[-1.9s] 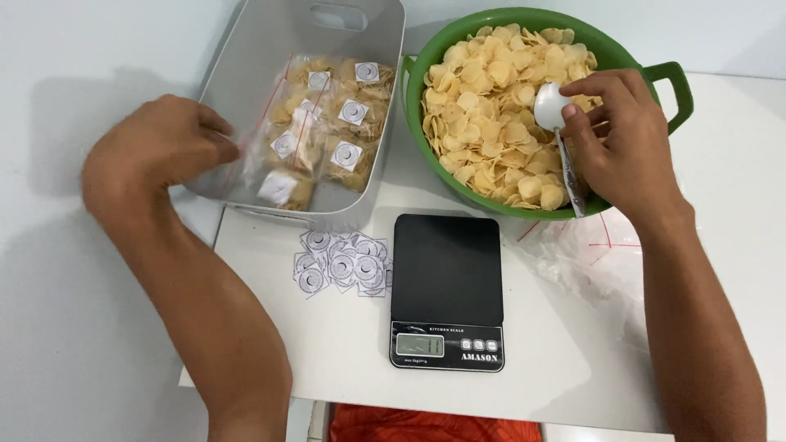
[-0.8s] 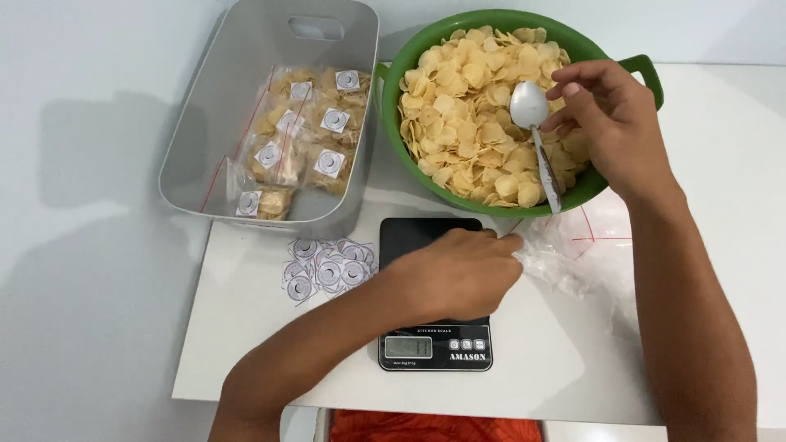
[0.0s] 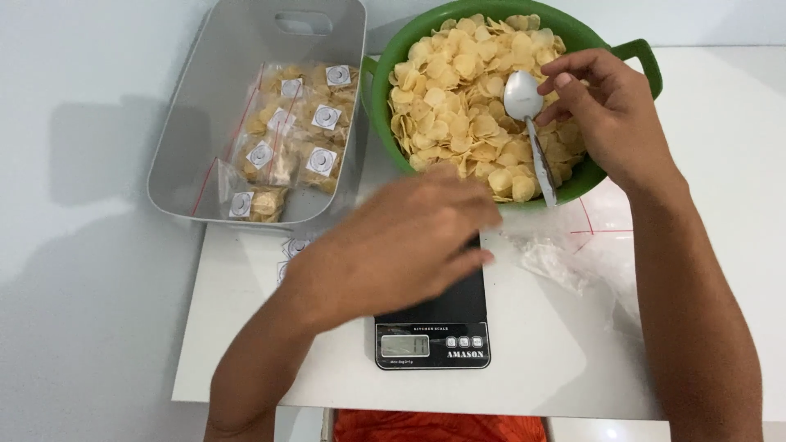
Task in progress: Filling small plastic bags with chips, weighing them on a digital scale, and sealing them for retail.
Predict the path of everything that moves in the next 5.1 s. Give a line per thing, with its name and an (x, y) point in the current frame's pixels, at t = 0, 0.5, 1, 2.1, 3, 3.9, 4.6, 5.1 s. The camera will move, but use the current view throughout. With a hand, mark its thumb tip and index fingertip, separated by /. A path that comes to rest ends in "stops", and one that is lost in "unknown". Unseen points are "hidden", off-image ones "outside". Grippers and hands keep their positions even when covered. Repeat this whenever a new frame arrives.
clear zip bag with red seal line: (501, 231) (463, 83) (470, 77) (527, 101) (515, 141) (491, 139) (506, 131) (448, 106)
left hand: (493, 265)/(498, 232) (427, 89)/(418, 35) (410, 74)/(396, 23) (489, 132)/(484, 131) (507, 145)/(518, 88) (500, 134)/(493, 93) (511, 136)/(518, 87) (477, 142)/(441, 63)
right hand: (561, 77)/(546, 74) (547, 105)/(520, 109) (523, 136)/(514, 126) (495, 126)/(519, 126) (521, 141)/(530, 97) (484, 177)/(486, 143) (487, 192)/(470, 171) (526, 144)/(508, 137)

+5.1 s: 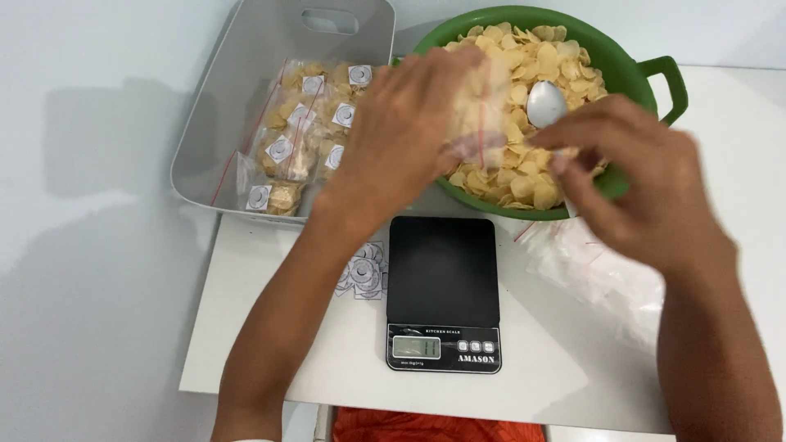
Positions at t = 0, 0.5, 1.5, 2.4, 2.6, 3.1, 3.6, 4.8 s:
metal spoon: (553, 129) (559, 134) (623, 77) (599, 98) (611, 89) (581, 117) (670, 67) (600, 93)
clear zip bag with red seal line: (479, 110) (449, 96) (441, 88) (451, 88) (452, 94) (464, 107) (478, 120) (488, 132)
left hand: (504, 148)/(477, 68) (502, 135)/(457, 64) (489, 94)/(446, 69) (503, 103)/(450, 56) (511, 116)/(450, 58) (519, 133)/(459, 74) (533, 143)/(482, 97) (530, 163)/(479, 111)
right hand: (556, 152)/(538, 145) (578, 141)/(551, 145) (644, 62)/(594, 77) (602, 88)/(573, 109) (614, 86)/(584, 96) (580, 110)/(553, 133) (703, 43)/(647, 66) (611, 78)/(582, 95)

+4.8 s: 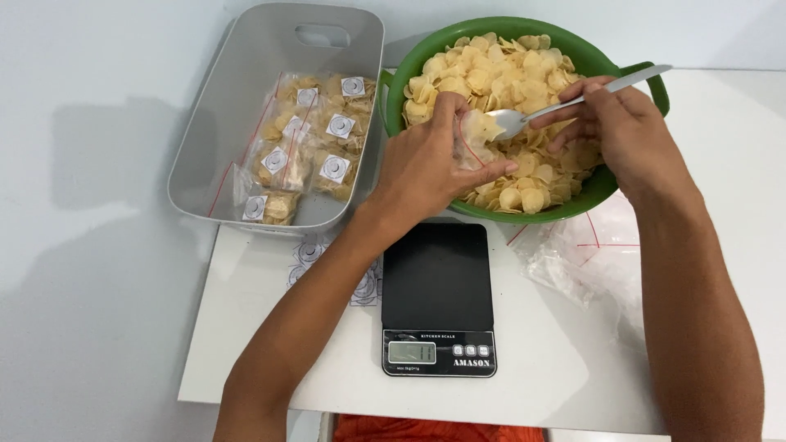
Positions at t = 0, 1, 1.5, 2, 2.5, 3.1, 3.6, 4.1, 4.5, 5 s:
metal spoon: (575, 101) (608, 86) (575, 110) (590, 100) (637, 78) (583, 104) (574, 107) (601, 89) (623, 87) (627, 81)
clear zip bag with red seal line: (473, 140) (470, 138) (476, 128) (483, 143) (485, 143) (448, 110) (436, 117) (474, 146) (476, 148) (470, 139)
left hand: (515, 168)/(464, 120) (518, 163)/(465, 117) (524, 145)/(480, 94) (527, 161)/(480, 115) (532, 171)/(478, 113) (502, 122)/(463, 58) (492, 125)/(454, 76) (519, 170)/(480, 123) (517, 172)/(475, 121) (517, 154)/(473, 111)
right hand: (590, 85)/(563, 102) (637, 66)/(607, 77) (584, 94)/(562, 111) (617, 82)/(593, 94) (679, 54)/(649, 69) (591, 88)/(572, 104) (589, 89)/(569, 106) (632, 72)/(612, 81) (651, 68)/(625, 80) (656, 63)/(624, 79)

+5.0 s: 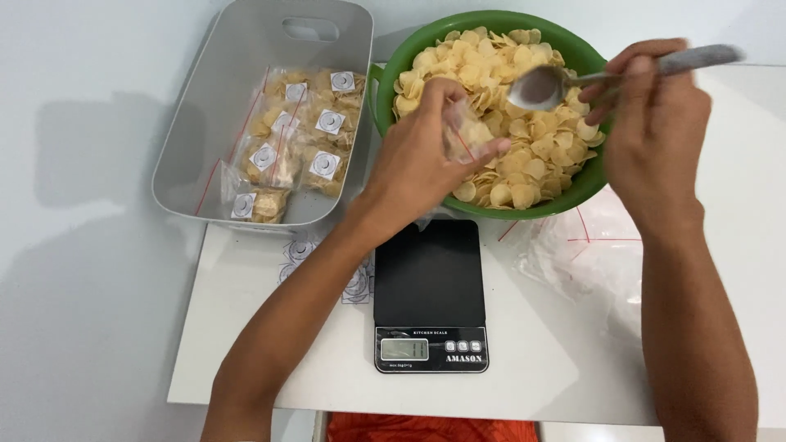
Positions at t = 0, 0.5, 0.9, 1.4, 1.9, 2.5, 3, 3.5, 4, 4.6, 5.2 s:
metal spoon: (618, 74) (569, 100) (583, 92) (595, 84) (575, 96) (611, 71) (617, 79) (568, 98) (590, 93) (605, 91) (601, 87)
clear zip bag with red seal line: (462, 133) (434, 113) (461, 135) (469, 143) (458, 134) (465, 140) (458, 131) (449, 128) (452, 135) (456, 138) (464, 145)
left hand: (508, 147)/(465, 104) (485, 122)/(445, 73) (510, 154)/(470, 106) (514, 164)/(475, 110) (508, 145)/(460, 102) (512, 165)/(462, 111) (510, 147)/(460, 96) (500, 139)/(465, 100) (502, 147)/(468, 104) (504, 153)/(469, 106) (517, 173)/(475, 103)
right hand: (647, 55)/(615, 71) (587, 81)/(564, 98) (612, 67)/(589, 85) (627, 64)/(605, 75) (588, 76)/(567, 92) (652, 49)/(626, 64) (641, 70)/(595, 101) (586, 77)/(563, 99) (621, 67)/(599, 84) (635, 61)/(615, 83) (652, 58)/(610, 80)

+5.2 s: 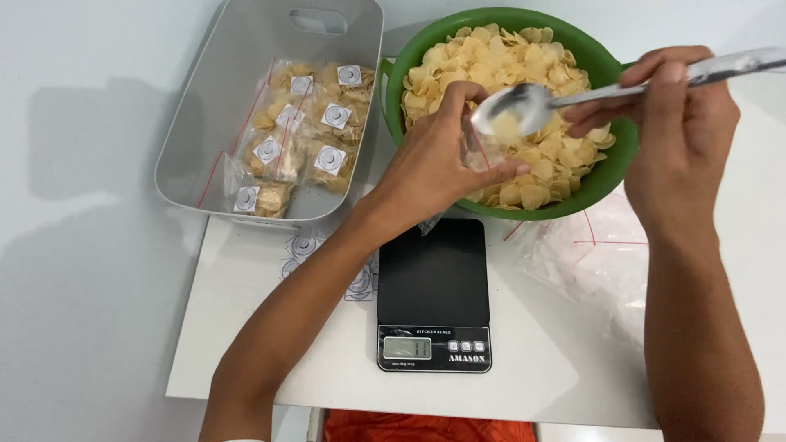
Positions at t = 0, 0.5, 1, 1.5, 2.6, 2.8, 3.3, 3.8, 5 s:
metal spoon: (620, 90) (568, 108) (590, 101) (590, 88) (645, 58) (625, 72) (575, 101) (570, 106) (619, 77)
clear zip bag with red seal line: (476, 145) (434, 93) (480, 97) (469, 100) (479, 104) (478, 106) (471, 98) (468, 91) (479, 101)
left hand: (530, 174)/(488, 102) (492, 98)/(452, 33) (530, 106)/(492, 58) (512, 99)/(484, 70) (524, 120)/(486, 70) (526, 119)/(489, 68) (516, 117)/(480, 66) (497, 97)/(484, 66) (512, 114)/(496, 75)
right hand: (675, 62)/(629, 83) (576, 91)/(551, 115) (610, 79)/(581, 96) (616, 67)/(581, 86) (697, 36)/(661, 54) (657, 58)/(630, 61) (587, 80)/(566, 105) (583, 85)/(566, 106) (659, 60)/(622, 71)

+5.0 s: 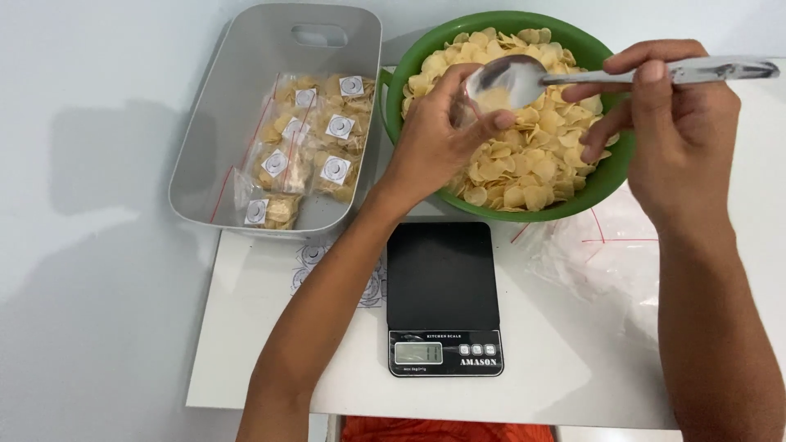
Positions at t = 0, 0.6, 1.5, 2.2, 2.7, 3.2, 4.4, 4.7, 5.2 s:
metal spoon: (614, 77) (573, 107) (566, 114) (595, 85) (614, 85) (636, 76) (605, 84) (593, 91) (649, 47)
left hand: (508, 120)/(493, 80) (504, 105)/(493, 75) (505, 105)/(492, 77) (490, 98)/(477, 58) (505, 114)/(485, 69) (511, 115)/(475, 54) (523, 127)/(486, 65) stops
right hand: (653, 59)/(618, 71) (585, 87)/(564, 108) (575, 97)/(554, 115) (623, 61)/(590, 82) (647, 66)/(612, 75) (664, 68)/(615, 96) (638, 65)/(614, 75) (626, 77)/(604, 84) (696, 22)/(673, 35)

